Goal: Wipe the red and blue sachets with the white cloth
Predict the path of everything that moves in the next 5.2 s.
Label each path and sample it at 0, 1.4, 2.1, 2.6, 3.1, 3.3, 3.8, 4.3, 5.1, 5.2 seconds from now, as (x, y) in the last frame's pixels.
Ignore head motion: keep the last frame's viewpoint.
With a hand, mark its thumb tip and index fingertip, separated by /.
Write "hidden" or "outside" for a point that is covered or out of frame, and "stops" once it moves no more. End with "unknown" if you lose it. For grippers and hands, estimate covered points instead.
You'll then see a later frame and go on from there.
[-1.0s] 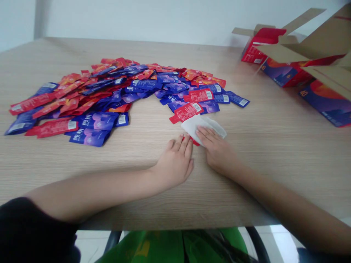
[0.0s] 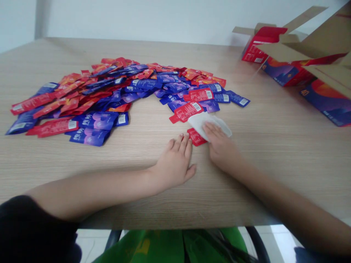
white cloth: (209, 125) (219, 123) (233, 103) (234, 101) (234, 102) (235, 103) (238, 103) stops
red sachet: (200, 135) (214, 128) (238, 101) (229, 99) (231, 106) stops
blue sachet: hidden hidden hidden hidden (177, 77) (185, 60) (216, 159) (224, 163) (215, 147) (215, 147)
left hand: (195, 165)/(191, 142) (201, 160)/(201, 139) (214, 109)/(216, 106) (173, 83)/(172, 78) (182, 77)/(179, 72) (189, 70)/(187, 65) (194, 142)/(197, 125) (223, 182)/(234, 164) (205, 172)/(206, 149) (204, 173)/(204, 150)
right hand: (211, 144)/(201, 128) (217, 138)/(207, 124) (225, 112)/(223, 101) (225, 113)/(223, 101) (226, 113)/(225, 101) (227, 113)/(226, 101) (230, 114)/(228, 102) (231, 114)/(230, 101) (233, 114)/(232, 101) (235, 113)/(234, 100)

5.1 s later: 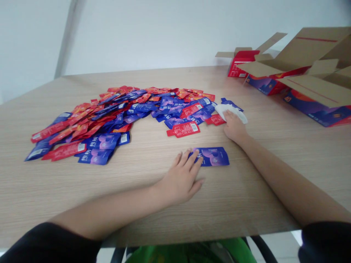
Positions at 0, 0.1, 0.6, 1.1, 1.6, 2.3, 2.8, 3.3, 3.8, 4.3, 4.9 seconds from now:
white cloth: (231, 113) (231, 112) (206, 150) (214, 150) (225, 145) (207, 144) (219, 140) (223, 139) (217, 140) (204, 146) (217, 136)
blue sachet: (210, 157) (210, 157) (206, 154) (204, 157) (210, 154) (200, 156) (205, 150) stops
left hand: (204, 182)/(203, 159) (202, 184)/(201, 160) (203, 185)/(198, 162) (201, 184)/(197, 163) (199, 182)/(198, 162) (200, 181)/(196, 159) stops
right hand: (226, 124)/(223, 112) (227, 123)/(225, 111) (211, 172)/(200, 152) (217, 171)/(205, 153) (220, 165)/(210, 148) (210, 163)/(199, 147) (215, 158)/(204, 142) (216, 156)/(208, 139) (214, 159)/(203, 143) (210, 165)/(197, 149) (217, 152)/(205, 139)

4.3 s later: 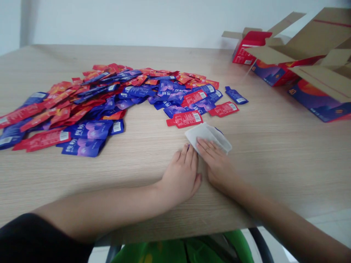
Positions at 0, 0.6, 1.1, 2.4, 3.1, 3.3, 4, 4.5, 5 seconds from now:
white cloth: (207, 138) (222, 128) (228, 137) (225, 134) (222, 132) (217, 136) (231, 137) (209, 142) (222, 137)
right hand: (212, 158)/(199, 141) (219, 145)/(207, 131) (224, 157)/(212, 139) (219, 154)/(208, 133) (219, 151)/(208, 133) (216, 157)/(205, 137) (227, 154)/(217, 136) (212, 163)/(198, 144) (217, 157)/(207, 139)

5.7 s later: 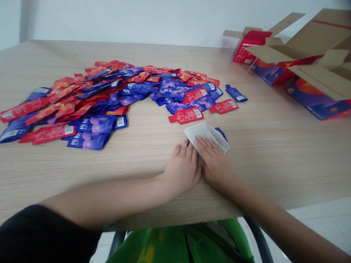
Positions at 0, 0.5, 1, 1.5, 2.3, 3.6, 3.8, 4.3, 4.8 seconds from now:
white cloth: (206, 137) (206, 136) (214, 132) (221, 130) (200, 133) (211, 129) (214, 127) (223, 125) (226, 125)
right hand: (210, 158)/(198, 141) (210, 157)/(197, 139) (215, 153)/(204, 135) (219, 149)/(208, 131) (203, 152)/(191, 137) (211, 150)/(202, 134) (214, 147)/(205, 131) (218, 143)/(209, 127) (219, 142)/(211, 126)

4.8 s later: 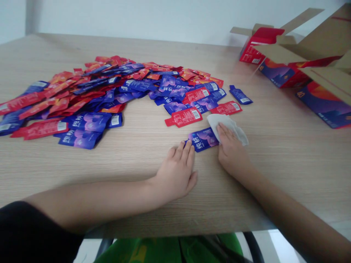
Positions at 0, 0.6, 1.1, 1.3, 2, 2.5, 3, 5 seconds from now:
white cloth: (227, 129) (203, 137) (215, 130) (229, 126) (217, 130) (219, 127) (207, 131) (217, 134)
blue sachet: (205, 139) (204, 139) (204, 139) (204, 138) (197, 140) (193, 140) (193, 140) (199, 147)
left hand: (196, 172)/(194, 149) (196, 172)/(192, 149) (197, 173)/(193, 149) (198, 168)/(192, 150) (187, 144)/(189, 142) (185, 153)/(185, 142) (191, 162)/(191, 146) unknown
right hand: (217, 147)/(210, 129) (207, 158)/(196, 140) (217, 148)/(204, 130) (227, 139)/(216, 124) (222, 146)/(211, 135) (225, 137)/(218, 127) (210, 149)/(198, 134) (219, 148)/(209, 134)

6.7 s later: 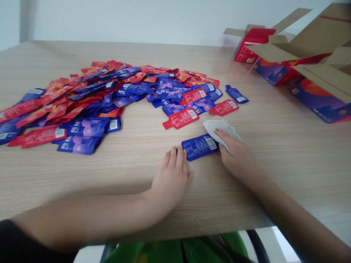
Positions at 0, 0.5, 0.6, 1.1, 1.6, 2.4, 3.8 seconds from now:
white cloth: (221, 132) (197, 140) (202, 137) (211, 134) (221, 132) (206, 132) (212, 125)
blue sachet: (200, 147) (189, 154) (195, 148) (198, 146) (201, 144) (195, 143) (197, 140)
right hand: (221, 143)/(215, 130) (199, 161)/(187, 147) (204, 154)/(194, 140) (209, 153)/(198, 136) (213, 149)/(205, 132) (206, 152)/(195, 135) (212, 140)/(201, 127)

